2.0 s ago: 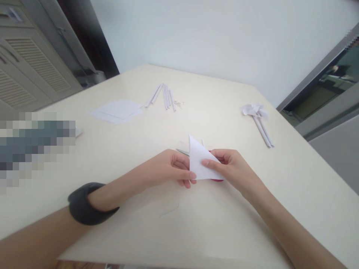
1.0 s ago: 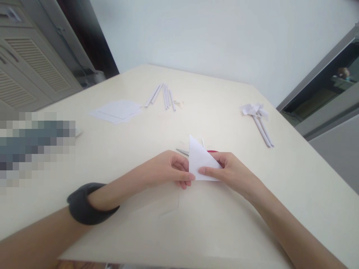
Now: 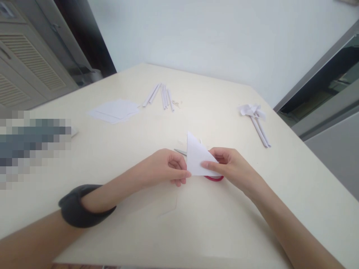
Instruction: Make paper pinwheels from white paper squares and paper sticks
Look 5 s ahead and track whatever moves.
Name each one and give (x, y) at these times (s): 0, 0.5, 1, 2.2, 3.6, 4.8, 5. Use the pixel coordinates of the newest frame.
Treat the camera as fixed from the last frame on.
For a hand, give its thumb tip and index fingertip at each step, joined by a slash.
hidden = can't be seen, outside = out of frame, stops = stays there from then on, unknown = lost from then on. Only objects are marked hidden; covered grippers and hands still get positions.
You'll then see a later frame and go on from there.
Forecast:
creased white paper square: (198, 160) (202, 149) (197, 139) (200, 146) (188, 162) (195, 159) (190, 160)
left hand: (191, 173)/(185, 179) (189, 157)/(183, 162) (186, 151)/(180, 156) (190, 159)/(181, 163) (182, 145)/(178, 152) (186, 146)/(179, 154) (183, 144)/(177, 151)
right hand: (205, 163)/(206, 167) (211, 152)/(210, 160) (214, 147)/(216, 164) (211, 151)/(213, 157) (207, 156)/(211, 158) (212, 146)/(209, 158) (217, 144)/(212, 161)

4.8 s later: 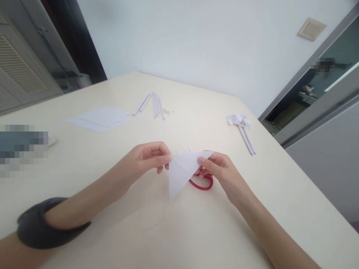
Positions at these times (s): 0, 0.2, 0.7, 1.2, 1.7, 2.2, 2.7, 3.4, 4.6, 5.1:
creased white paper square: (183, 169) (178, 170) (182, 191) (187, 192) (193, 183) (194, 179) (189, 183) (188, 176) (178, 155) (178, 157)
left hand: (174, 156)/(167, 164) (172, 154)/(165, 161) (176, 171)/(171, 175) (181, 181)/(176, 184) (179, 176)/(173, 179) (182, 183)/(182, 179) (182, 190)/(183, 183) (180, 184)/(183, 176) (179, 171)/(181, 155) (179, 168)/(179, 157)
right hand: (200, 156)/(197, 167) (204, 154)/(199, 170) (196, 167)/(188, 173) (188, 174)/(192, 179) (197, 162)/(201, 167) (199, 158)/(205, 165) (195, 164)/(198, 171) (205, 153)/(196, 164) (192, 166)/(198, 175) (200, 159)/(198, 162)

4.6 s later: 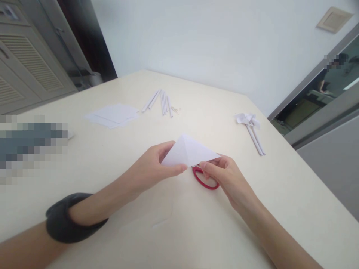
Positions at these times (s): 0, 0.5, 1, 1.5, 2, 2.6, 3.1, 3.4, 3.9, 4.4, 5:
creased white paper square: (188, 152) (188, 155) (199, 151) (193, 156) (193, 156) (212, 146) (195, 151) (196, 175) (195, 165) (184, 160) (187, 167)
left hand: (188, 168)/(191, 153) (188, 165)/(188, 155) (195, 180)/(196, 158) (194, 170)/(195, 169) (190, 170)/(184, 176) (171, 143)/(170, 149) (189, 159)/(186, 166) (188, 173)/(193, 174) (194, 177)/(191, 149) (184, 159)/(188, 150) (188, 164)/(191, 154)
right hand: (201, 164)/(207, 173) (210, 157)/(207, 160) (202, 160)/(209, 172) (193, 167)/(200, 176) (192, 168)/(199, 176) (212, 157)/(221, 173) (197, 165)/(196, 167) (213, 157)/(208, 163) (204, 160)/(206, 153) (204, 162)/(206, 156) (198, 169)/(191, 158)

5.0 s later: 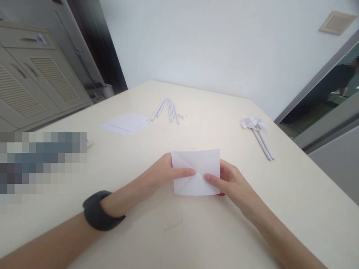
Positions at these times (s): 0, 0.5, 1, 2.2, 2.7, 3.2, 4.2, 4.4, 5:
creased white paper square: (196, 173) (195, 168) (195, 172) (202, 177) stops
left hand: (197, 170)/(199, 160) (196, 164)/(200, 155) (189, 157)/(199, 152) (198, 184)/(200, 171) (199, 184)/(198, 175) (199, 184)/(199, 174) (196, 189)/(197, 174) (196, 189)/(195, 175) (195, 188)/(195, 177)
right hand: (207, 175)/(200, 164) (208, 177)/(199, 156) (216, 184)/(193, 169) (206, 174)/(206, 178) (204, 178)/(203, 180) (204, 177)/(205, 181) (208, 175)/(211, 180) (207, 175)/(214, 181) (208, 171)/(210, 178)

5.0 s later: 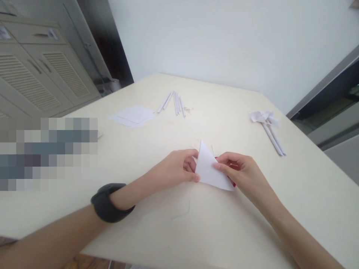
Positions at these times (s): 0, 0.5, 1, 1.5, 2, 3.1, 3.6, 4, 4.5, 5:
creased white paper square: (210, 170) (217, 159) (216, 163) (217, 162) (216, 161) (217, 157) (218, 157) (218, 158) (219, 165) (220, 164)
left hand: (201, 180)/(201, 169) (203, 165)/(201, 154) (148, 116)/(138, 98) (123, 113)/(103, 96) (183, 134)/(189, 137) (201, 163)/(199, 164) (202, 163)/(198, 166) (203, 161)/(197, 164) (203, 165)/(198, 170) (204, 165)/(199, 169)
right hand: (215, 164)/(217, 171) (224, 156)/(228, 167) (224, 155)/(227, 168) (223, 155)/(229, 167) (223, 154)/(227, 166) (225, 153)/(226, 161) (227, 151)/(228, 161) (227, 152)/(227, 162) (217, 161)/(213, 162) (218, 161)/(214, 162)

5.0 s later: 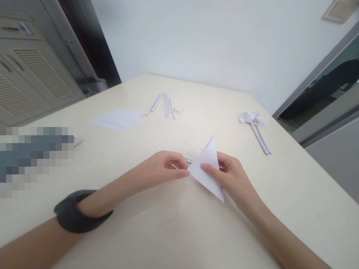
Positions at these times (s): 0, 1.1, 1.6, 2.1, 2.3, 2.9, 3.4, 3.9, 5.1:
creased white paper square: (208, 168) (207, 174) (205, 177) (205, 181) (202, 179) (206, 168) (201, 155) (197, 148) (200, 178)
left hand: (191, 170)/(187, 174) (189, 171)/(183, 177) (188, 172)/(182, 177) (186, 176)/(183, 180) (184, 172)/(181, 176) (189, 164)/(183, 169) (184, 155)/(179, 160) (181, 151)/(176, 156) (184, 167)/(180, 170)
right hand: (205, 165)/(202, 166) (212, 154)/(215, 165) (214, 153)/(220, 164) (215, 153)/(213, 159) (220, 151)/(213, 155) (207, 159)/(205, 172) (205, 161)/(203, 177) (207, 160)/(206, 179) (201, 173)/(204, 187)

